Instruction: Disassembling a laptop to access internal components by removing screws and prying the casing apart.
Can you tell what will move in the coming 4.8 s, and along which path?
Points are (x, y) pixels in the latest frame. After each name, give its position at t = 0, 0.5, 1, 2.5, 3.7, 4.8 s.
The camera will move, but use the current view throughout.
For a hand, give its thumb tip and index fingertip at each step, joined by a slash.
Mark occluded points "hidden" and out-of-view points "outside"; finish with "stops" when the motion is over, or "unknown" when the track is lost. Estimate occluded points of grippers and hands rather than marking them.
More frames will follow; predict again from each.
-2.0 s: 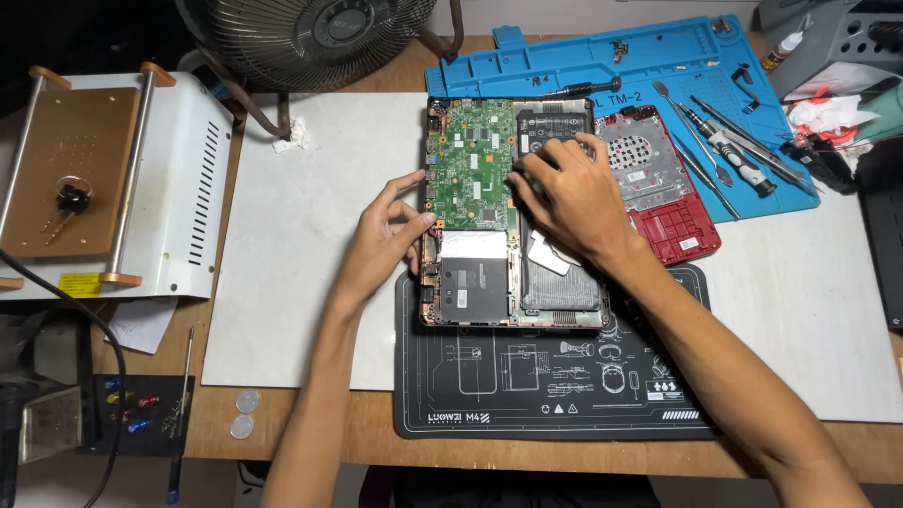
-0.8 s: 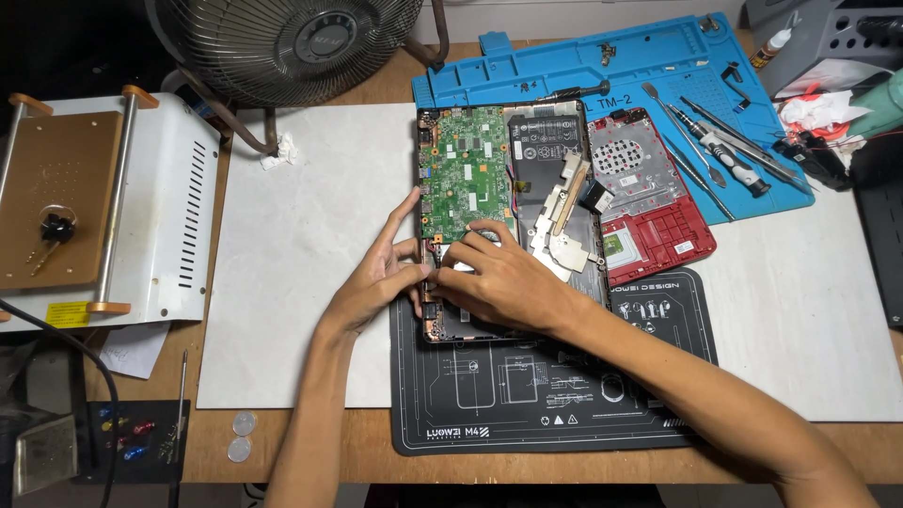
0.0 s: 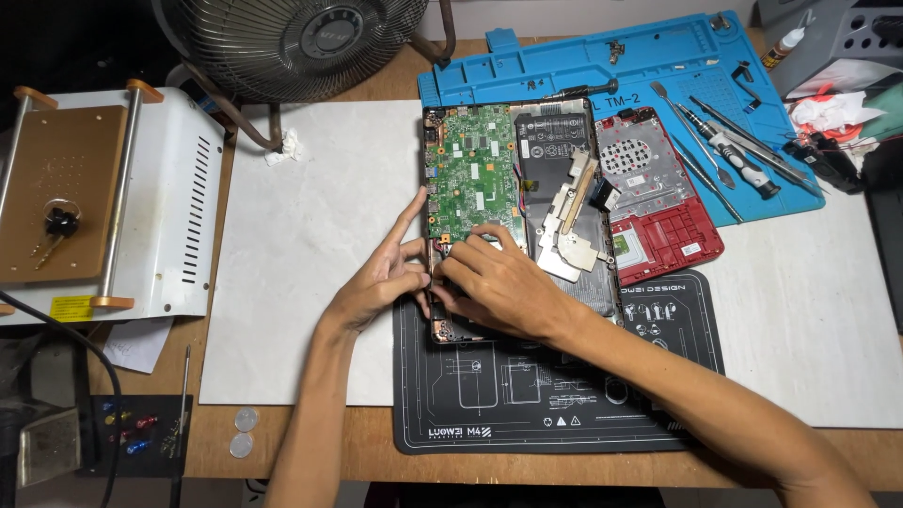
right hand: (440, 291)/(450, 280) (453, 285)/(452, 279) (455, 302)/(461, 297) (450, 299)/(457, 289) (459, 291)/(457, 281) (475, 275)/(457, 274)

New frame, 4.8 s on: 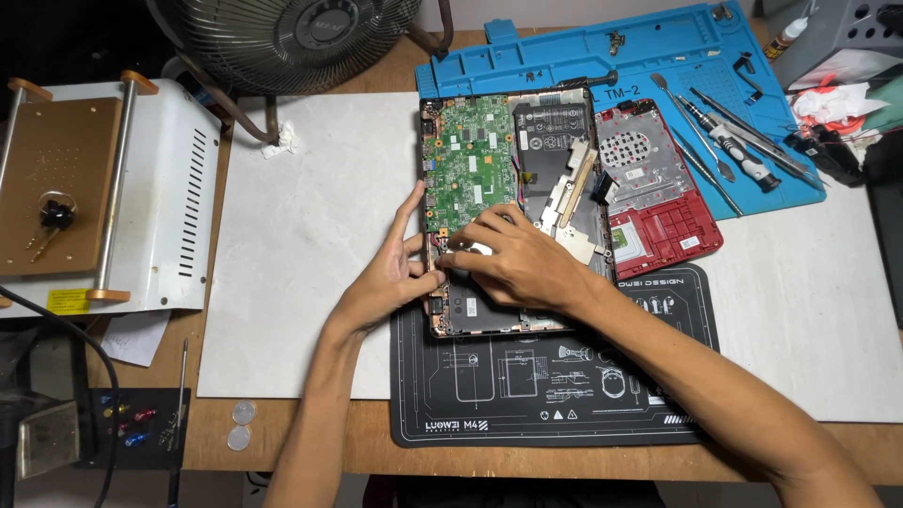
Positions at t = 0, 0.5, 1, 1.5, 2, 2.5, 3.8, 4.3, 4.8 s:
metal heatsink plate with copper pipe: (570, 200) (570, 200) (570, 200) (569, 210) (559, 216) (559, 216) (559, 211) (558, 203) (553, 199)
left hand: (442, 280)/(423, 183) (440, 268)/(424, 181) (429, 235)/(418, 187) (432, 220)/(423, 182) stops
right hand: (473, 268)/(454, 267) (470, 273)/(448, 268) (477, 250)/(465, 232) (563, 261)/(571, 161) (562, 270)/(564, 175) (582, 212)/(588, 159) (550, 236)/(572, 156) (571, 210)/(562, 143) (549, 247)/(559, 148)

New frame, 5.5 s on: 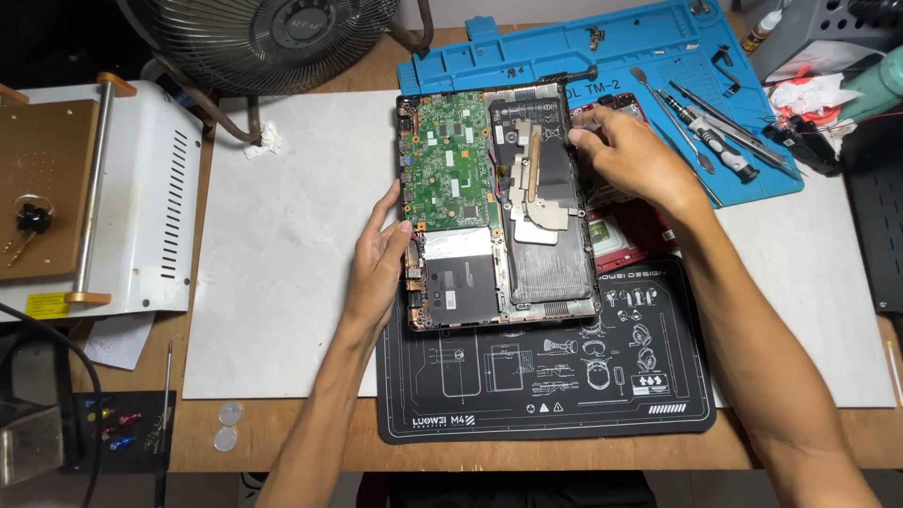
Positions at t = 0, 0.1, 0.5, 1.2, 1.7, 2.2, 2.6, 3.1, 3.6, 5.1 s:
open laptop base with green motherboard: (495, 207) (488, 203) (389, 239) (300, 270) (288, 271) stops
metal heatsink plate with copper pipe: (533, 186) (528, 183) (431, 220) (334, 254) (324, 254) stops
red laptop palmrest keyboard cover: (625, 219) (625, 219) (625, 219) (625, 219) (625, 219) (625, 219) (625, 219) (603, 192) (599, 198) (573, 175)
left hand: (406, 222)/(398, 178) (397, 221)/(390, 176) (292, 264)/(283, 211) (219, 282)/(216, 273) (222, 285)/(213, 272) (358, 192)/(362, 184) (440, 144)/(452, 151) (484, 132)/(482, 136) (515, 137)/(491, 136) (460, 194)/(449, 177)
right hand: (573, 136)/(573, 124) (569, 132)/(563, 126) (480, 179)/(474, 161) (371, 222)/(376, 201) (361, 230)/(372, 205) (402, 211)/(385, 190) (598, 81)/(585, 81) (700, 94)/(689, 91) (661, 111)/(656, 110) (662, 106)/(625, 98)

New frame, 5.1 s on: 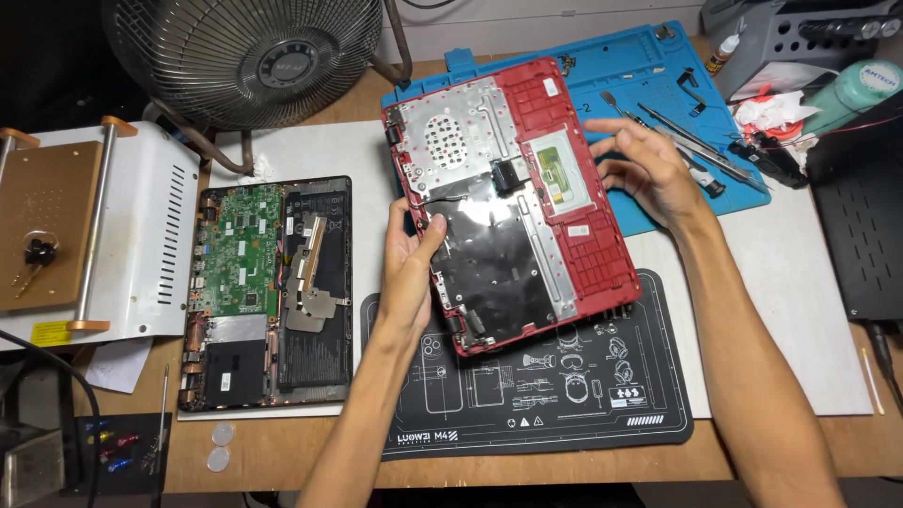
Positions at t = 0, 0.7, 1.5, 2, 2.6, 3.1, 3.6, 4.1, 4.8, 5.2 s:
red laptop palmrest keyboard cover: (508, 205) (507, 210) (486, 187) stops
left hand: (434, 217)/(423, 202) (469, 244)/(448, 216) (475, 223)/(451, 209) (478, 227)/(454, 215) (467, 235)/(457, 235) (461, 264)/(455, 249) (527, 251)/(500, 224) (568, 143)/(574, 136) (541, 164)/(545, 157) (540, 165)/(541, 159)
right hand: (619, 130)/(589, 123) (630, 139)/(588, 129) (604, 138)/(595, 130) (595, 144)/(586, 136) (589, 146)/(580, 140) (595, 139)/(585, 137) (587, 142)/(581, 141) (597, 136)/(593, 136) (558, 137)/(559, 127) (533, 108)/(530, 103)

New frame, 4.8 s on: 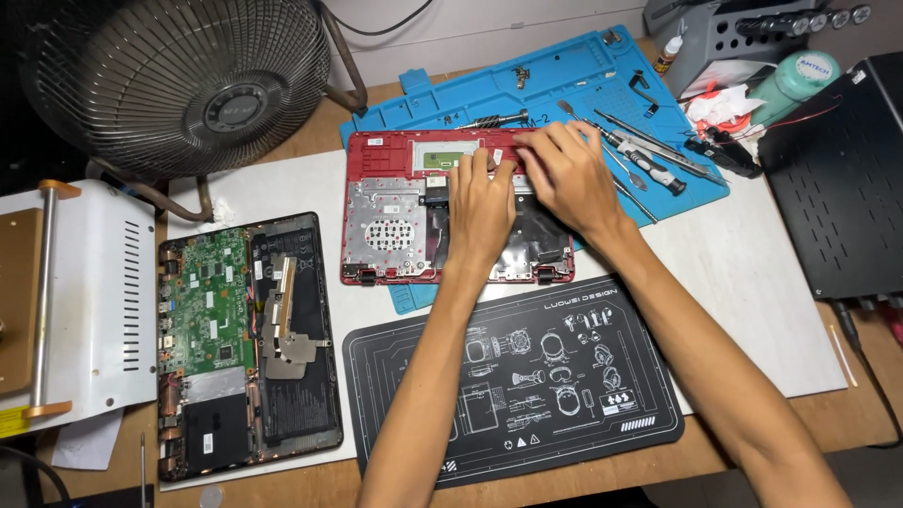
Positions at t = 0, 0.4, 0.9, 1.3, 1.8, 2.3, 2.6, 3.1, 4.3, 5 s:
black precision screwdriver: (494, 120) (494, 120) (481, 122) (477, 99) (594, 157) (635, 178) (639, 172) (656, 173) (639, 195) (643, 206)
left hand: (506, 179)/(509, 172) (504, 181)/(505, 175) (504, 181)/(504, 176) (504, 181)/(503, 171) (512, 180)/(513, 174) (556, 210)/(550, 185) (582, 296)/(565, 232) (565, 276)/(558, 252) (564, 240)/(556, 236) (550, 249)/(545, 239)
right hand: (519, 153)/(519, 142) (492, 124)/(488, 119) (496, 124)/(488, 118) (478, 111)/(488, 98) (574, 164)/(588, 141) (629, 178)/(627, 165) (641, 173)/(634, 159) (650, 173)/(648, 157) (615, 196)/(618, 183) (618, 205)/(622, 193)

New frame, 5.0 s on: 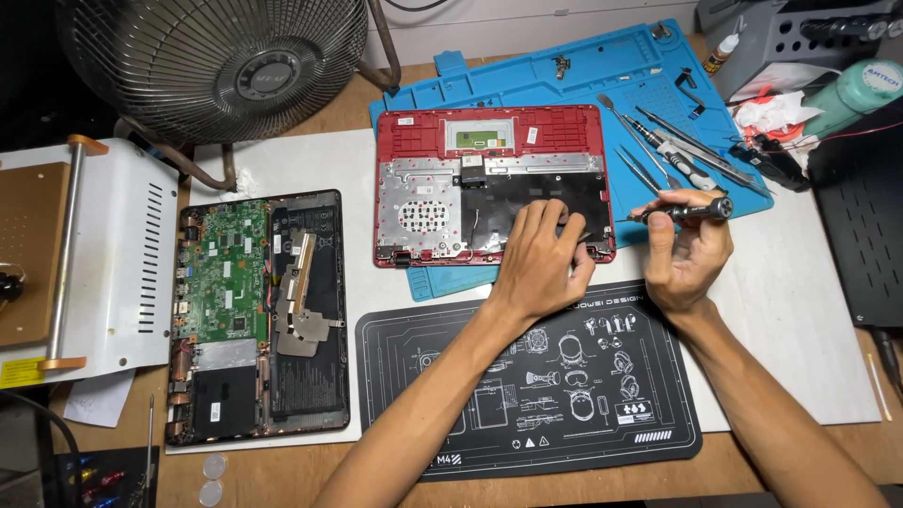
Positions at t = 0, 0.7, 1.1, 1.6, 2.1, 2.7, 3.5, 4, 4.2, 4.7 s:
black precision screwdriver: (684, 212) (679, 214) (678, 214) (678, 214) (675, 215) (675, 214) (676, 213) (676, 212) (673, 214) (664, 233)
left hand: (577, 249)/(573, 238) (576, 250)/(577, 234) (577, 248)/(576, 236) (577, 250)/(575, 237) (576, 253)/(583, 244) (578, 258)/(581, 245) (586, 253)/(584, 247) (586, 251)/(583, 245) (582, 250)/(576, 245) (567, 266)/(571, 246)
right hand: (657, 209)/(662, 196) (649, 214)/(655, 205) (649, 214)/(655, 204) (651, 215)/(654, 206) (648, 216)/(653, 208) (649, 216)/(652, 208) (648, 213)/(652, 205) (649, 214)/(654, 204) (646, 215)/(650, 206) (645, 228)/(636, 212)

